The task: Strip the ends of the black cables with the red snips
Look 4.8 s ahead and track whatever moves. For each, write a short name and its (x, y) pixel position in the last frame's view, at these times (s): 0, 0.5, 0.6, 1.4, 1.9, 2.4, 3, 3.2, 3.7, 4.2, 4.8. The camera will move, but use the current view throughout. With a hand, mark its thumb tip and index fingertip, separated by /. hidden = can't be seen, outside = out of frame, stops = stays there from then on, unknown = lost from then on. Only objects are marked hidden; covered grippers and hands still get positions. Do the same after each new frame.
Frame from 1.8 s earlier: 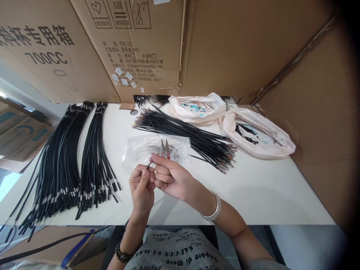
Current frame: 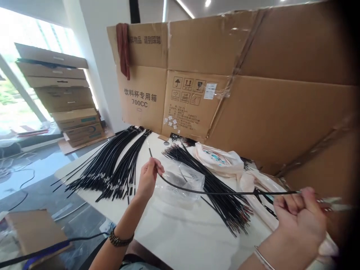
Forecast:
red-handled snips: (322, 205) (278, 176) (250, 156) (175, 167) (172, 164) (164, 171) (162, 172) (162, 172) (162, 172) (164, 173) (187, 175)
black cable: (217, 193) (185, 176) (162, 165) (154, 169) (154, 170) (153, 170) (151, 172) (151, 172) (152, 173) (155, 173) (168, 171)
left hand: (153, 155)/(159, 166) (142, 151)/(143, 145) unknown
right hand: (292, 181)/(311, 198) (256, 161)/(263, 175) (234, 145)/(241, 156) (165, 164)/(163, 163) (158, 162)/(160, 164) (163, 172)/(166, 168) (161, 174)/(164, 170) (161, 174)/(164, 171) (161, 173)/(164, 170) (166, 173)/(167, 173) (184, 175)/(188, 177)

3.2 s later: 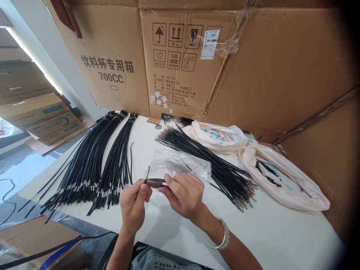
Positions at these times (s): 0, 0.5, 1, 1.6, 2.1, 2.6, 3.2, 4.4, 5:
red-handled snips: (160, 183) (161, 182) (163, 180) (190, 165) (186, 166) (190, 168) (195, 168) (177, 182) (177, 183)
black cable: (145, 181) (147, 182) (151, 179) (166, 166) (141, 175) (144, 169) (146, 167) (149, 170) (149, 172)
left hand: (145, 182)/(147, 200) (147, 182)/(147, 201) (152, 179)/(155, 192) (168, 167)/(170, 172) (159, 174)/(165, 174) (159, 177)/(167, 177) (159, 177)/(166, 176) (163, 182)/(170, 186) (163, 183)/(170, 188)
right hand: (160, 187)/(163, 179) (160, 186)/(163, 179) (166, 180)/(167, 178) (186, 167)/(191, 166) (180, 173)/(187, 172) (185, 171)/(191, 175) (175, 169)/(186, 166) (161, 187)/(176, 184) (159, 188)/(175, 185)

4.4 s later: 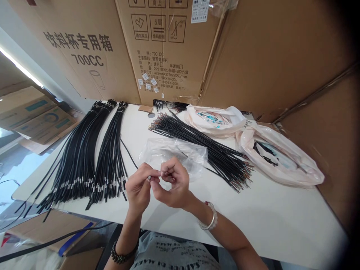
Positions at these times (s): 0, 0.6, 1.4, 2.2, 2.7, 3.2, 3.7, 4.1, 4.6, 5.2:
red-handled snips: (167, 174) (167, 175) (173, 168) (175, 155) (179, 151) (179, 153) (181, 152) (180, 154) (165, 153) (164, 167)
black cable: (135, 165) (135, 166) (131, 177) (134, 172) (135, 174) (135, 176) (134, 176) (132, 171) (131, 165) (129, 175)
left hand: (153, 175)/(161, 179) (153, 177)/(162, 180) (156, 169)/(162, 176) (162, 156)/(167, 161) (166, 155)/(170, 160) (166, 157)/(170, 161) (166, 157)/(169, 160) (162, 158)/(165, 159) (149, 166)/(154, 172) (147, 171)/(151, 168)
right hand: (150, 182)/(166, 177) (148, 182)/(165, 178) (167, 171)/(172, 170) (168, 157)/(175, 157) (172, 154)/(179, 155) (171, 156)/(178, 156) (173, 152)/(179, 153) (173, 156)/(179, 153) (149, 156)/(148, 154) (151, 167)/(158, 173)

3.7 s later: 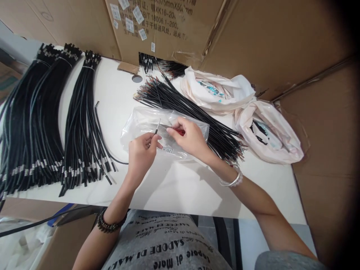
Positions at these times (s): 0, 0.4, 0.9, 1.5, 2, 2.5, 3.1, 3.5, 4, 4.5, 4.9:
red-handled snips: (177, 130) (176, 132) (160, 135) (158, 154) (179, 144) (167, 128) (172, 127) (170, 126) (173, 128) (174, 137) (172, 142)
black cable: (116, 160) (112, 156) (105, 153) (104, 167) (130, 152) (135, 163) (127, 168) (124, 150) (122, 149) (114, 146) (115, 145)
left hand: (158, 136)/(162, 140) (153, 139)/(157, 139) (134, 151)/(142, 157) (133, 156)/(139, 153) (131, 156)/(136, 153) (134, 159)/(138, 176) (134, 165)/(130, 161) (110, 156)/(120, 153) (108, 151)/(119, 153) (99, 150)/(109, 152) (101, 150)/(110, 152)
right hand: (167, 130)/(175, 131) (167, 135)/(174, 132) (133, 140)/(131, 136) (137, 155)/(150, 164) (152, 141)/(148, 133) (142, 134)/(135, 141) (138, 140)/(153, 140) (141, 131)/(157, 137) (150, 126)/(151, 138) (162, 137)/(162, 129) (160, 145)/(164, 135)

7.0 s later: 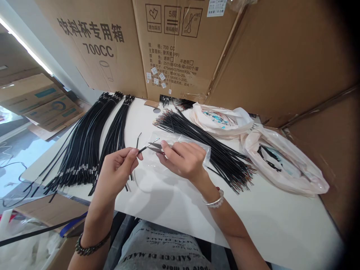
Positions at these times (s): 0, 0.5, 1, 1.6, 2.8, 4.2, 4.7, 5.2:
red-handled snips: (160, 149) (157, 150) (156, 148) (172, 145) (168, 150) (227, 111) (226, 116) (221, 112)
black cable: (141, 150) (139, 151) (142, 150) (155, 156) (149, 164) (114, 159) (109, 161) (97, 167)
left hand: (138, 148)/(141, 160) (140, 149)/(141, 161) (141, 149)/(143, 160) (154, 157)/(153, 160) (154, 163)/(151, 168) (109, 163)/(116, 161) (108, 164)/(114, 164) (89, 171)/(106, 170)
right hand: (157, 152)/(161, 146) (154, 152)/(159, 147) (158, 152)/(158, 146) (171, 146)/(174, 145) (163, 163)/(173, 159) (227, 115)/(229, 116) (224, 116)/(228, 117) (217, 108)/(226, 113)

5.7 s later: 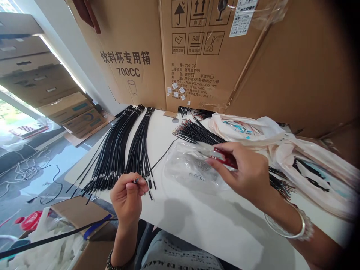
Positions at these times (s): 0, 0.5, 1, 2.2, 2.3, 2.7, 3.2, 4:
red-handled snips: (218, 155) (175, 205) (200, 198) (202, 197) (202, 197) (205, 193) (212, 179) (215, 182)
black cable: (136, 181) (136, 195) (168, 188) (175, 191) (175, 191) (174, 192) (177, 191) (176, 188)
left hand: (131, 181)/(142, 182) (134, 194)/(147, 193) (163, 186)/(170, 189) (170, 187)/(173, 193) (169, 188)/(173, 194) (169, 188)/(172, 194) (172, 187)/(175, 194) (169, 185)/(173, 193)
right hand: (206, 158)/(212, 149) (176, 203)/(180, 202) (210, 200)/(205, 198) (212, 198)/(209, 194) (209, 198)/(207, 192) (201, 203)/(208, 190) (202, 184)/(211, 179) (200, 187)/(195, 186)

